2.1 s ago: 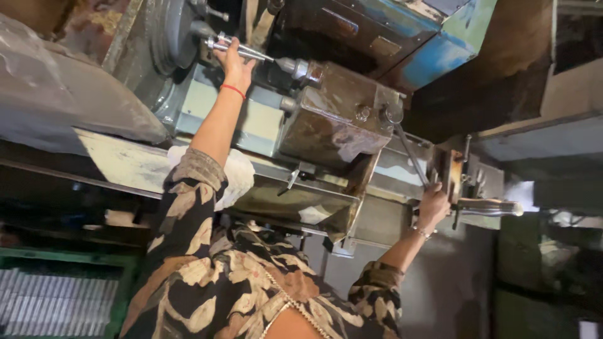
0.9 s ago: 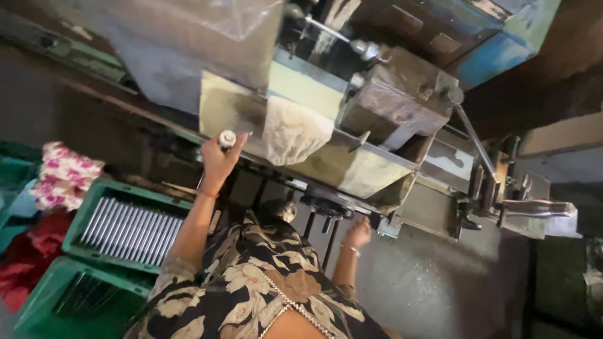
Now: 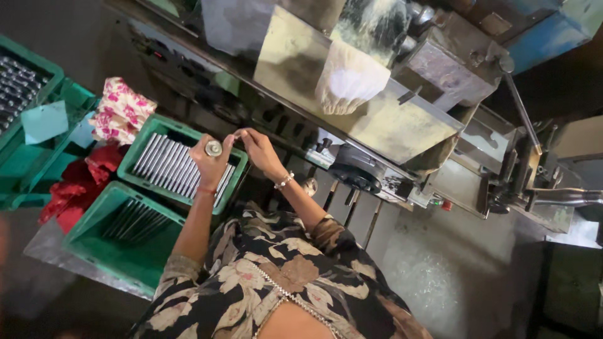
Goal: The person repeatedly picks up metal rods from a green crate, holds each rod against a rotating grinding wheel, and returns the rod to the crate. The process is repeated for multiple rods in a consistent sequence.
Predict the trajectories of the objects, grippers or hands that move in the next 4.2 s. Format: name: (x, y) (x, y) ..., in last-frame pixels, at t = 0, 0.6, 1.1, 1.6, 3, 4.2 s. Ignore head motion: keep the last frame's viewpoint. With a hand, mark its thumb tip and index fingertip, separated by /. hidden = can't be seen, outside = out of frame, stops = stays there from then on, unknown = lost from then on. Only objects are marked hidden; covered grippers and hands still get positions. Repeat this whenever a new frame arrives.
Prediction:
steel rod: (213, 150) (202, 146) (209, 150) (147, 151) stops
small metal ring clamp: (215, 148) (192, 150) (193, 137) (304, 168) (284, 170) (259, 158)
left hand: (230, 135)/(217, 150) (208, 134)/(199, 156) (204, 160)/(210, 162) (152, 150)/(152, 142) (165, 225)/(160, 207) (266, 165)/(257, 150)
right hand: (241, 131)/(233, 136) (219, 149)/(222, 136) (215, 137)/(214, 135) (316, 162)/(315, 159) (297, 176)/(297, 174) (290, 160)/(279, 158)

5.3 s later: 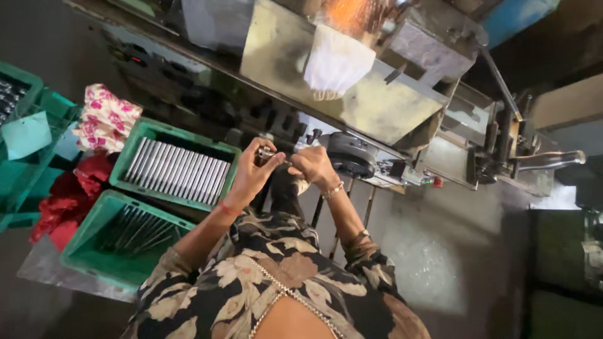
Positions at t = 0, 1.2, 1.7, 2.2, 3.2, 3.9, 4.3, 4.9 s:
steel rod: (264, 153) (309, 129) (310, 132) (319, 124) (421, 51) outside outside outside
small metal ring clamp: (268, 153) (313, 125) (317, 127) (329, 118) (430, 43) outside outside outside
long metal tailstock lever: (502, 85) (502, 85) (502, 85) (502, 85) (502, 85) (496, 76) (499, 75) (500, 72)
left hand: (283, 156)/(274, 153) (329, 132)/(324, 132) (329, 135)/(324, 135) (337, 126)/(334, 126) (446, 41)/(437, 47) outside outside outside
right hand: (286, 170)/(300, 165) (305, 171)/(310, 179) (324, 167)/(327, 168) (333, 152)/(334, 158) (430, 71)/(438, 79) (528, 88)/(518, 105) (533, 87)/(523, 101) (537, 83)/(527, 98)

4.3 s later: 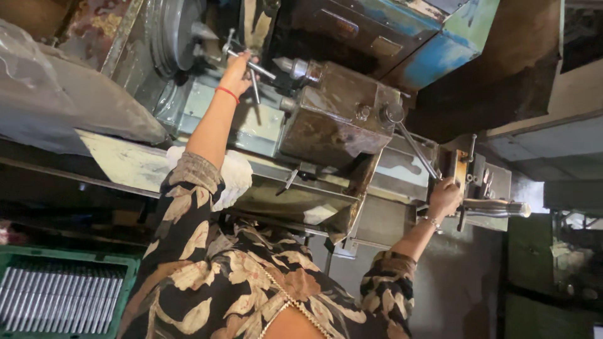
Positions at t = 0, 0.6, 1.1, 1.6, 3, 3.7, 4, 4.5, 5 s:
steel rod: (253, 66) (236, 55) (235, 53) (236, 56) (45, 296) outside outside outside hidden
steel rod: (253, 82) (245, 55) (245, 49) (247, 50) hidden hidden hidden hidden hidden
small metal ring clamp: (232, 51) (222, 41) (221, 39) (221, 39) hidden hidden hidden hidden hidden
small metal ring clamp: (227, 48) (209, 43) (207, 43) (208, 43) (39, 299) outside outside (17, 336) (168, 320)
long metal tailstock lever: (418, 153) (418, 152) (416, 155) (422, 162) (418, 170) stops
left hand: (256, 39)/(252, 40) (241, 31)/(221, 28) (236, 25)/(219, 25) (239, 23)/(218, 25) (55, 276)/(56, 295) outside outside (3, 336)/outside outside
right hand: (452, 174)/(446, 183) (456, 171)/(448, 181) (443, 181)/(438, 191) (432, 198)/(451, 195) (66, 292)/(69, 304) outside outside (50, 334)/(55, 321) (182, 309)/(183, 303)

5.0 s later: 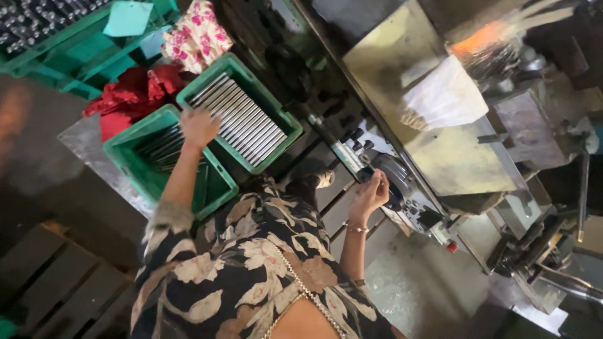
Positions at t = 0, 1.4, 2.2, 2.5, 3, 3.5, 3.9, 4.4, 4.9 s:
steel rod: hidden (260, 112) (339, 190) (344, 182) (308, 184) (310, 182) (335, 171) (351, 173) (332, 186)
small metal ring clamp: (366, 175) (347, 158) (339, 187) (345, 177) (334, 160) (338, 157) (339, 167) (354, 169) (362, 172)
left hand: (220, 115)/(212, 113) (268, 118)/(268, 112) (342, 201)/(349, 184) (356, 195)/(354, 181) (350, 169)/(340, 170) (352, 166)/(341, 168) (357, 179)/(348, 172) (371, 181)/(363, 176) (370, 176)/(364, 177)
right hand: (378, 175)/(376, 171) (364, 171)/(361, 166) (359, 177)/(352, 192) (366, 174)/(357, 186) (355, 181)/(356, 180) (347, 177)/(356, 176) (356, 186)/(358, 180) (368, 190)/(367, 181) (360, 202)/(349, 201)

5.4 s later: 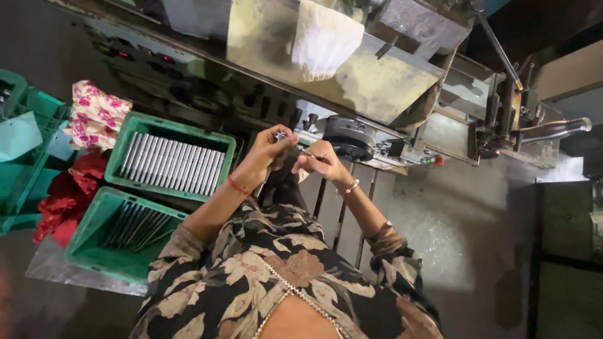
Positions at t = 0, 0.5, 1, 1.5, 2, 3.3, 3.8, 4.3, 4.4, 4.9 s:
steel rod: (269, 165) (290, 127) (353, 11) outside outside outside outside outside outside outside
small metal ring clamp: (281, 137) (304, 101) hidden hidden hidden outside outside outside outside outside
long metal tailstock lever: (500, 51) (500, 51) (500, 51) (497, 39) (489, 50) (493, 47) (491, 50) stops
left hand: (295, 138)/(290, 141) (321, 101)/(316, 103) outside outside outside outside outside outside outside outside
right hand: (302, 156)/(312, 169) (320, 123)/(326, 131) (495, 33)/(493, 42) (532, 44)/(522, 63) (524, 58)/(515, 74) (535, 49)/(523, 64) (526, 54)/(516, 68) (518, 65)/(509, 80) (518, 62)/(514, 71) (514, 66)/(513, 76)

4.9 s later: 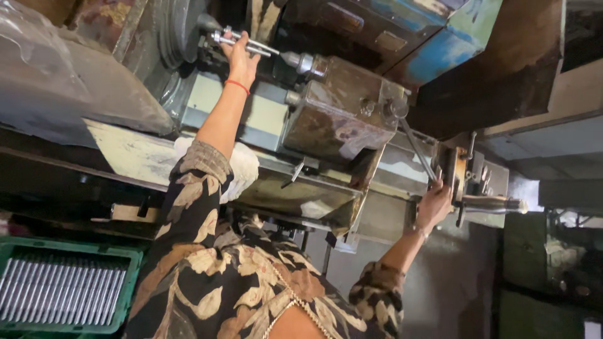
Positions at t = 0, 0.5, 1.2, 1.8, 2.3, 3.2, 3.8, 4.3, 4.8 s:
steel rod: (245, 47) (244, 50) (230, 157) (143, 220) (296, 243) (308, 270) (305, 252) (293, 262) (265, 276)
small metal ring clamp: (217, 37) (216, 36) (232, 150) (146, 216) (297, 243) (310, 271) (306, 251) (395, 277) (389, 274)
left hand: (248, 22)/(228, 16) (245, 21)/(231, 22) (247, 161)/(240, 170) (163, 219)/(145, 212) (314, 235)/(308, 245) (323, 254)/(315, 269) (320, 239)/(316, 250) (285, 246)/(287, 252) (255, 260)/(259, 270)
right hand: (437, 180)/(438, 187) (444, 184)/(444, 186) (352, 248)/(343, 251) (315, 232)/(310, 235) (335, 240)/(331, 251) (340, 261)/(330, 259) (329, 250)/(325, 243) (408, 253)/(402, 247) (405, 260)/(399, 254)

